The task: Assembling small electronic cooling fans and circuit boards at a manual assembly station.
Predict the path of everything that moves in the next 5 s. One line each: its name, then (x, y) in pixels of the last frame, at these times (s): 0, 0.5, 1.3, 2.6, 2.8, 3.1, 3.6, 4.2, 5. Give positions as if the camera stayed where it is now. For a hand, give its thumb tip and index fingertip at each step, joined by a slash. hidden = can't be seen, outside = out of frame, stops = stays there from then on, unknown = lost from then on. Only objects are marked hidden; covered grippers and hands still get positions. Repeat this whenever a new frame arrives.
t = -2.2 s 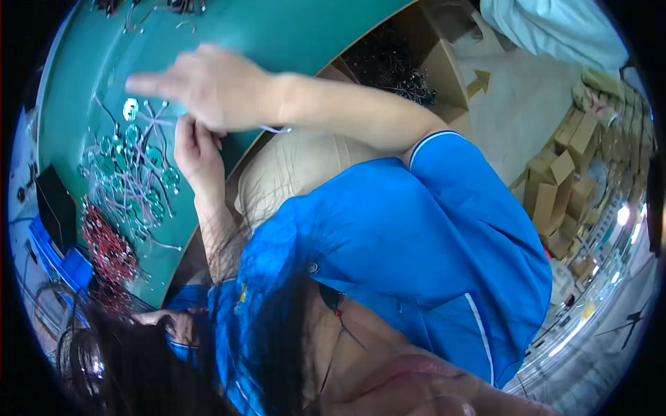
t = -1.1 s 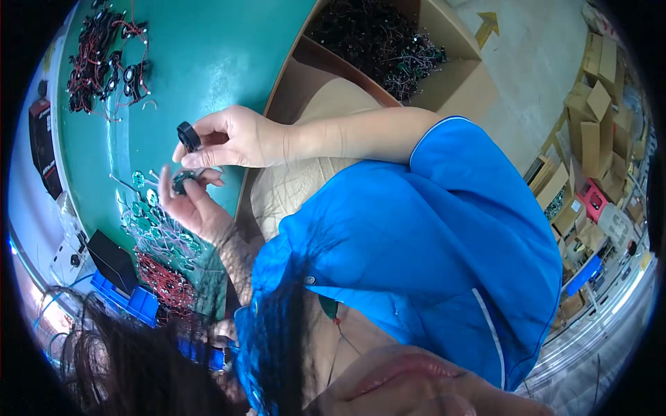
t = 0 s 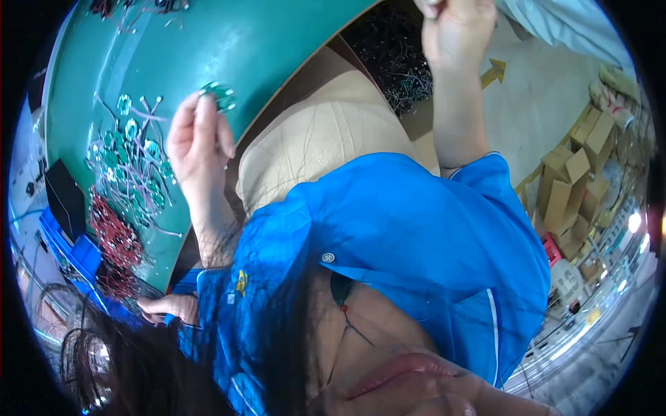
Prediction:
round black fan with red wires: (305, 60) (380, 12) (310, 11) (259, 71) (254, 72) (257, 76) (254, 70) (256, 72) (250, 79)
round green circuit board with ribbon cable: (218, 98) (261, 84) (262, 85) (229, 80) (226, 80) (226, 81) (231, 79) (232, 82) (226, 97)
left hand: (205, 107)/(212, 90) (254, 102)/(255, 80) (258, 101)/(258, 75) (239, 95)/(225, 95) (238, 98)/(221, 99) (238, 97)/(220, 96) (239, 97)/(236, 76) (243, 99)/(235, 79) (244, 105)/(239, 86)
right hand: outside (322, 21)/(317, 11) (279, 28)/(282, 23) (244, 89)/(234, 70) (236, 83)/(225, 73) (241, 86)/(228, 79) (242, 84)/(230, 78) (243, 85)/(233, 78) (236, 89)/(224, 83)

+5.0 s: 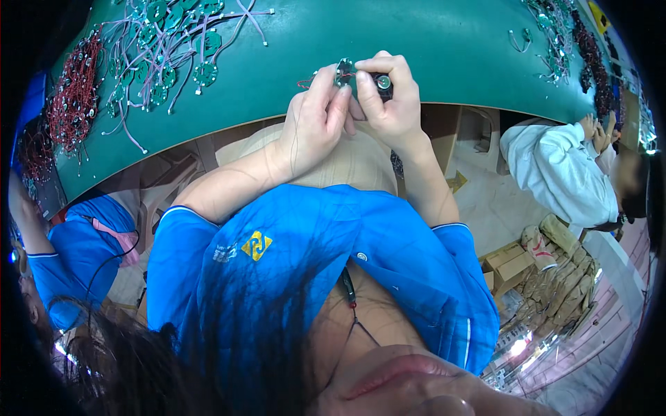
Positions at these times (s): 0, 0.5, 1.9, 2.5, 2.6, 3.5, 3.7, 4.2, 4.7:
round black fan with red wires: (382, 84) (391, 83) (337, 54) (353, 55) (348, 53) (269, 4) outside (420, 115) hidden
round green circuit board with ribbon cable: (343, 73) (352, 75) (329, 66) (331, 54) (327, 54) (280, 38) (276, 30) (409, 125) hidden
left hand: (346, 91)/(355, 75) (346, 88)/(353, 87) (317, 64)/(325, 83) (324, 63)/(332, 77) (321, 63)/(329, 77) (270, 31)/(282, 33) (257, 23)/(271, 28) (366, 105)/(369, 103) (345, 75)/(355, 67)
right hand: (361, 77)/(363, 66) (366, 79)/(367, 72) (371, 75)/(368, 68) (344, 73)/(350, 72) (341, 74)/(344, 70) (320, 80)/(330, 78) (330, 90)/(340, 83) (415, 134)/(420, 125) (434, 113)/(440, 106)

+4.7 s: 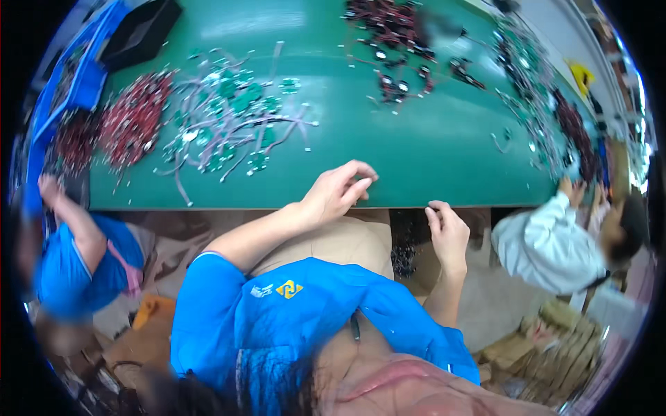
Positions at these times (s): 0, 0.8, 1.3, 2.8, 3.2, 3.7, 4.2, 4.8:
round green circuit board with ribbon cable: hidden hidden hidden (360, 116) (387, 125) (385, 145) (388, 141) (379, 127)
small tangled bunch of black fans: (392, 88) (392, 88) (392, 88) (392, 87) (414, 92) (417, 91) (425, 84) (428, 85)
left hand: (363, 184)/(371, 178) (213, 46)/(204, 52) (217, 40)/(214, 43) (362, 118)/(372, 123) (384, 125)/(394, 135) (381, 141)/(395, 152) (384, 141)/(396, 151) (372, 128)/(386, 136)
right hand: (428, 215)/(433, 209) (383, 161)/(381, 159) (385, 159)/(383, 157) (393, 95)/(402, 86) (399, 100)/(412, 94) (396, 105)/(404, 100) (413, 95)/(424, 95) (441, 88)/(442, 95)

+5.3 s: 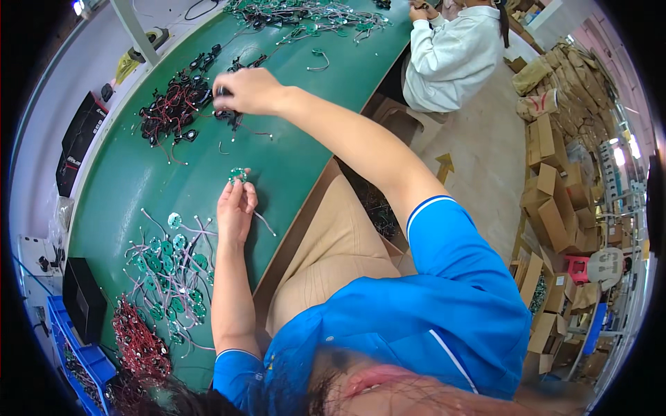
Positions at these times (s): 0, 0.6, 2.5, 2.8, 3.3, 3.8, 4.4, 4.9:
round green circuit board with ribbon cable: (237, 175) (235, 180) hidden (274, 203) (287, 208) (290, 208) (283, 203) (284, 210)
round black fan with red wires: (222, 96) (227, 56) (334, 204) (332, 201) (325, 208) (328, 186) (307, 209) (309, 220)
right hand: (218, 104)/(225, 97) (212, 72)/(210, 69) (313, 213)/(306, 199) (309, 209)/(301, 197) (302, 210)/(294, 199) (307, 192)/(305, 177) (295, 208)/(287, 198) (295, 218)/(291, 206)

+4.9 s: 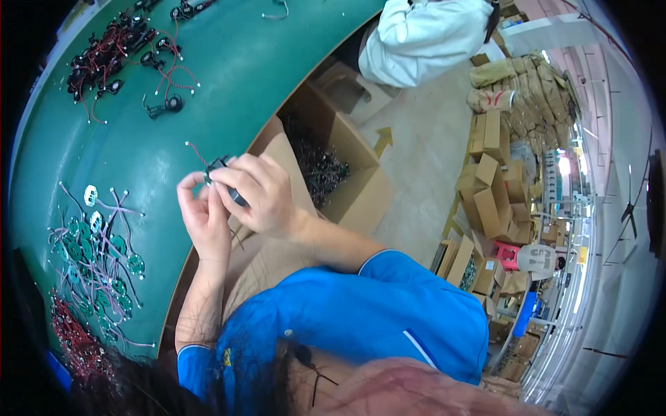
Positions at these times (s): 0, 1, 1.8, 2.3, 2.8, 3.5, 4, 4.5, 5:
round green circuit board with ribbon cable: (209, 178) (224, 166) (226, 168) (229, 173) (238, 183) (231, 179) (236, 185) (238, 182) (223, 171)
round black fan with red wires: (238, 194) (264, 159) (263, 163) (258, 161) (271, 179) (230, 163) (236, 170) (245, 164) (233, 160)
left hand: (212, 190)/(204, 173) (228, 184)/(228, 160) (233, 185)/(227, 164) (236, 189)/(232, 172) (237, 198)/(243, 205) (218, 190)/(227, 199) (232, 188)/(242, 197) (235, 188)/(246, 196) (226, 180)/(236, 188)
right hand: (221, 191)/(217, 177) (240, 158)/(240, 159) (234, 155)/(243, 154) (231, 165)/(236, 154) (241, 183)/(233, 177) (295, 168)/(287, 167) (262, 171)/(262, 172) (252, 175)/(254, 174) (239, 179)/(235, 170)

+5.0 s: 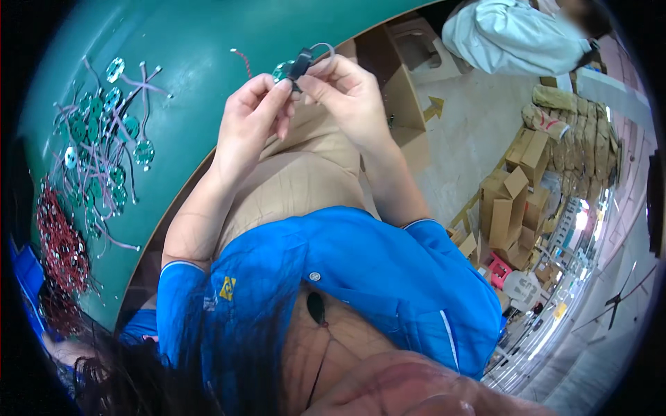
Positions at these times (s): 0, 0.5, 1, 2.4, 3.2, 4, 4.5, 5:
round green circuit board with ribbon cable: (284, 73) (298, 70) (382, 73) hidden hidden hidden hidden hidden
round black fan with red wires: (301, 64) (310, 63) (358, 46) hidden hidden hidden hidden hidden
round green circuit board with ribbon cable: (114, 70) (114, 70) (114, 70) (114, 70) (117, 62) (296, 110) (284, 136) (296, 132)
round black fan with red wires: hidden outside outside outside outside (311, 71) (326, 125) (333, 126)
left hand: (284, 84)/(292, 96) (303, 79)/(313, 88) (369, 78)/(380, 94) (369, 54)/(377, 33) (127, 54)/(120, 51) (298, 110)/(291, 109) (289, 143)/(289, 140) (301, 138)/(302, 135)
right hand: (300, 88)/(299, 76) (318, 81)/(318, 75) (384, 86)/(381, 81) (340, 125)/(337, 122) outside (309, 61)/(299, 48) (320, 127)/(308, 117) (311, 127)/(301, 118)

